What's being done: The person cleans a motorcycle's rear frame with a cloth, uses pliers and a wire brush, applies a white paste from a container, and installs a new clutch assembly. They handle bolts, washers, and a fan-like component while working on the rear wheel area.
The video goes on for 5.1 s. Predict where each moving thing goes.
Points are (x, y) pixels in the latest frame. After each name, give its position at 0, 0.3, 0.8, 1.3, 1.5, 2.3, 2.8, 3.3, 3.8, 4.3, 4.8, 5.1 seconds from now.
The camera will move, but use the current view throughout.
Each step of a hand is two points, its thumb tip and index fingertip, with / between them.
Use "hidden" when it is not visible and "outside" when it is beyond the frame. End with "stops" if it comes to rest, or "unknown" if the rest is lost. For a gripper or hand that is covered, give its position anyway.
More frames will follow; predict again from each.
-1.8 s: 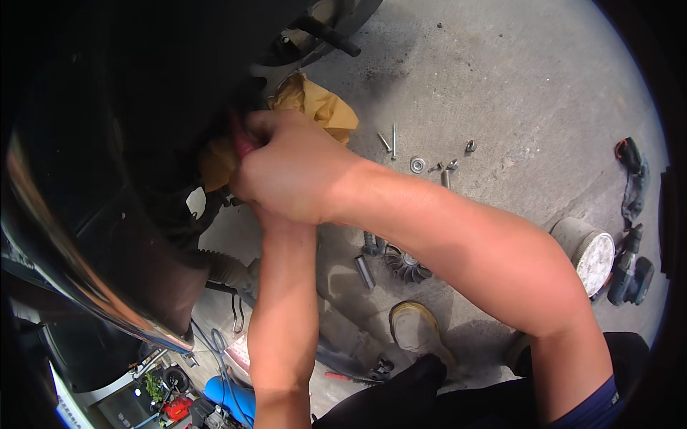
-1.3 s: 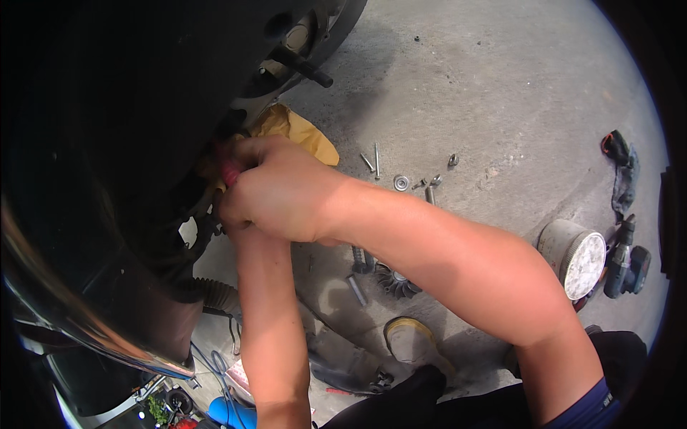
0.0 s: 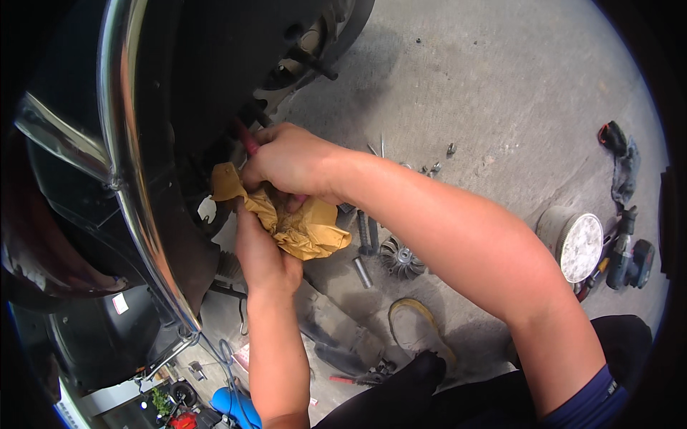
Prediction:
red-handled pliers: (248, 142) (254, 158) (241, 161) (249, 171) (240, 169) (245, 172) (249, 171) (252, 177) (253, 169) (254, 170) (263, 168) (334, 202)
crumpled yellow paper cloth: (292, 221) (300, 214) (288, 220) (271, 212) (257, 207) (280, 208) (290, 210) (296, 213) (296, 208) (297, 210) (307, 203) (355, 243)
metal claw hammer: hidden hidden hidden (604, 248) (604, 248) (621, 234) (500, 179) (365, 157) (356, 150) (353, 145) (386, 156) (469, 123)
left hand: (236, 194)/(261, 173) (241, 181)/(270, 159) (256, 186)/(261, 167) (256, 183)/(258, 177) (246, 184)/(253, 172) (270, 188)/(265, 190) (278, 189)/(280, 182) (283, 193)/(287, 191) (281, 197)/(287, 186) (286, 200)/(289, 186) (296, 184)/(300, 180) (373, 236)/(369, 235)
right hand: (249, 181)/(250, 174) (225, 161)/(250, 171) (245, 176)/(295, 174) (633, 223)/(632, 225) (586, 297)/(591, 292) (624, 230)/(628, 222) (496, 170)/(488, 157) (374, 152)/(359, 146) (364, 149)/(347, 138) (365, 151)/(347, 138) (401, 156)/(380, 149) (468, 130)/(461, 125)

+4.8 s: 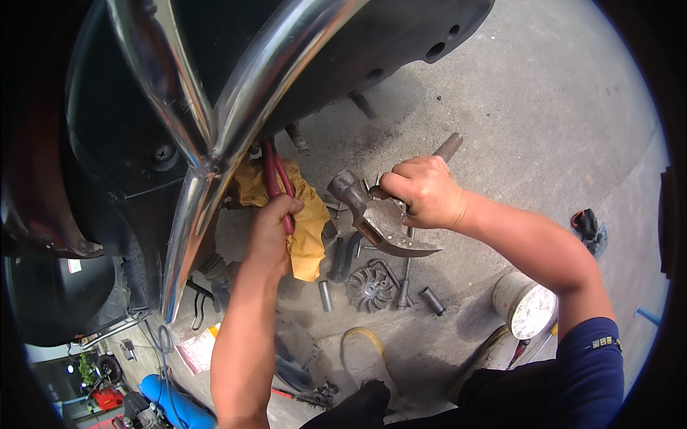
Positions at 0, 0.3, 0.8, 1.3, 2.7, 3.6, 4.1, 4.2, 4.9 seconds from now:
red-handled pliers: (276, 177) (332, 226) (339, 254) (413, 260) (382, 244) stops
crumpled yellow paper cloth: (301, 220) (333, 268) (338, 286) (413, 291) (401, 277) stops
metal claw hammer: (395, 202) (463, 189) (498, 180) (458, 210) stops
red-handled wire brush: (296, 397) (296, 397) (296, 397) hidden (228, 387) (439, 70) (435, 102) (450, 107) (429, 119)
left hand: (299, 201)/(302, 197) (353, 266)/(349, 264) (354, 276)/(351, 277) (438, 341)/(425, 317) outside/(219, 407) (370, 369)/(369, 351) (374, 362)/(369, 346) (369, 362)/(364, 346) (368, 364)/(364, 349)
right hand: (399, 202)/(384, 191) (457, 190)/(453, 185) (490, 171)/(484, 164) (404, 288)/(406, 271) (370, 303)/(341, 295) (435, 100)/(433, 86) (427, 125)/(434, 114) (447, 130)/(451, 119) (412, 145)/(420, 135)

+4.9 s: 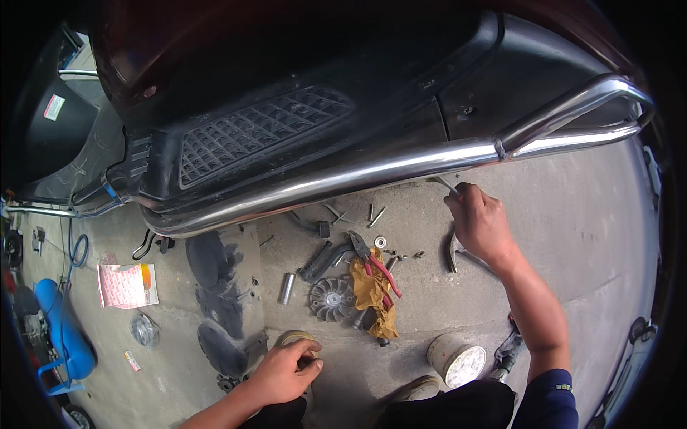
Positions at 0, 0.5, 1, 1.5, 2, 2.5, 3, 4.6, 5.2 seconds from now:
red-handled wire brush: (450, 188) (455, 204) (394, 231) (395, 188) (341, 211) hidden hidden (360, 162) (349, 184)
left hand: (323, 366)/(318, 351) (324, 364)/(320, 349) (322, 361)/(319, 344) (316, 363)/(311, 347) (306, 360)/(303, 343) (285, 370)/(283, 355) (289, 370)/(285, 352) (274, 367)/(269, 350) (276, 361)/(272, 345)
right hand: (449, 200)/(458, 197) (452, 219)/(462, 219) (404, 248)/(414, 247) (386, 190)/(398, 189) (330, 229)/(347, 222) (316, 176)/(332, 182) (336, 174)/(348, 175) (349, 169)/(353, 178) (345, 197)/(347, 205)

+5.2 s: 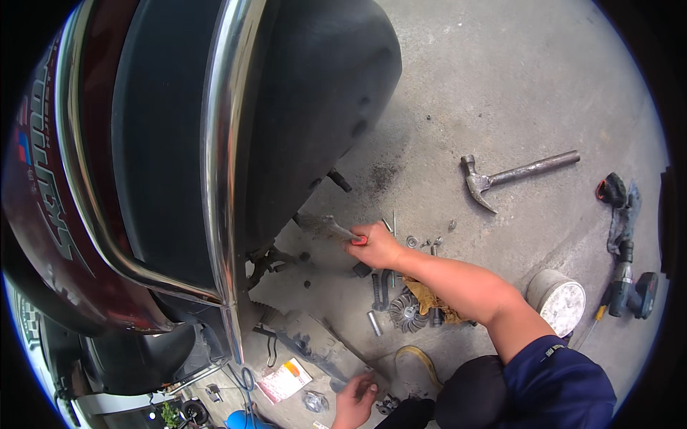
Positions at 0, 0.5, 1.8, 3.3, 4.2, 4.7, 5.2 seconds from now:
red-handled wire brush: (343, 231) (333, 291) (377, 167) (461, 167) (496, 233) (534, 191) (532, 181)
round white lid: (562, 309) (562, 309) (562, 309) (562, 309) (562, 309) (562, 309) (569, 295)
left hand: (376, 386)/(371, 375) (370, 387)/(366, 380) (383, 375)/(377, 361) (395, 370)/(392, 355) (336, 271)/(340, 264) (292, 188)/(301, 194) (434, 315)/(418, 276)
right hand: (346, 244)/(358, 244) (342, 296)/(350, 294) (344, 209)/(344, 189) (452, 203)/(471, 194) (503, 263)/(519, 253) (555, 273)/(564, 233) (556, 320)/(565, 250)

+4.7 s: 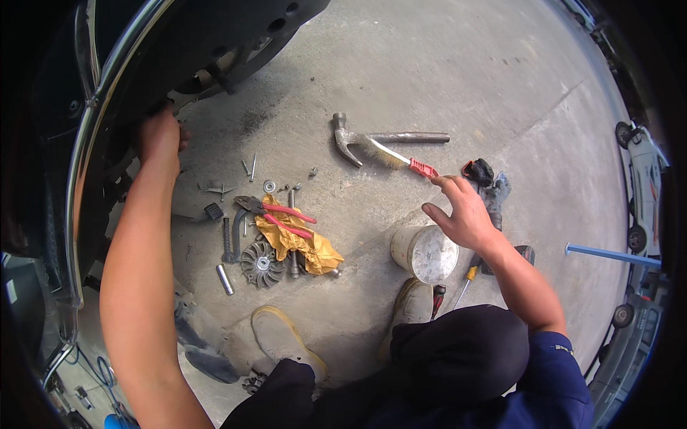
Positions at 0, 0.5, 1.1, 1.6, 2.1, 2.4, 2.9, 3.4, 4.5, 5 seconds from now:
white tub of paste: (420, 252) (420, 252) (420, 252) (422, 219) (428, 175) stops
round white lid: (434, 254) (444, 234) (432, 241) (462, 216) (392, 263) (379, 261) (373, 264) (325, 288) (267, 313) (269, 313)
left hand: (170, 99)/(174, 112) (299, 248)/(279, 211) (337, 288)/(328, 258) (392, 266)/(379, 233) (361, 244)/(371, 247) (351, 247)/(357, 248) (348, 250)/(351, 251) (302, 284)/(307, 278) (257, 321)/(259, 309) (258, 321)/(259, 311)
right hand: (425, 218)/(433, 183) (436, 252)/(433, 200) (445, 230)/(421, 232) (482, 211)/(458, 202) (416, 232)/(390, 242) (446, 219)/(445, 204) (443, 212)/(439, 202) (388, 209)/(376, 192) (196, 129)/(198, 113) (194, 131)/(189, 114)

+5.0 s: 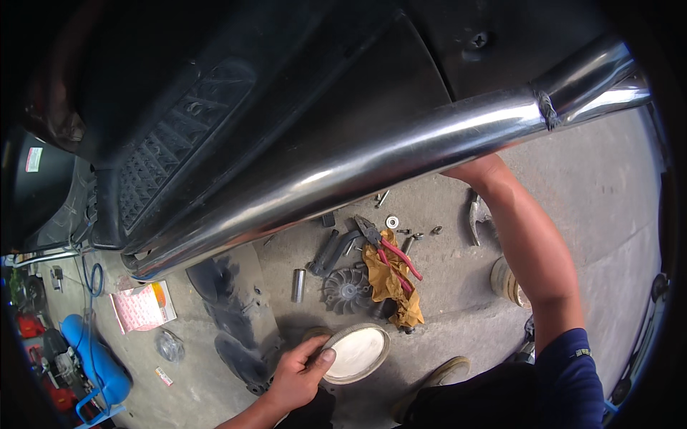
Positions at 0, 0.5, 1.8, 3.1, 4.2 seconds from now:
right hand: (388, 142)/(386, 117) (380, 154)/(380, 143) (371, 141)/(372, 131) (370, 144)/(359, 126) (366, 150)/(376, 106)

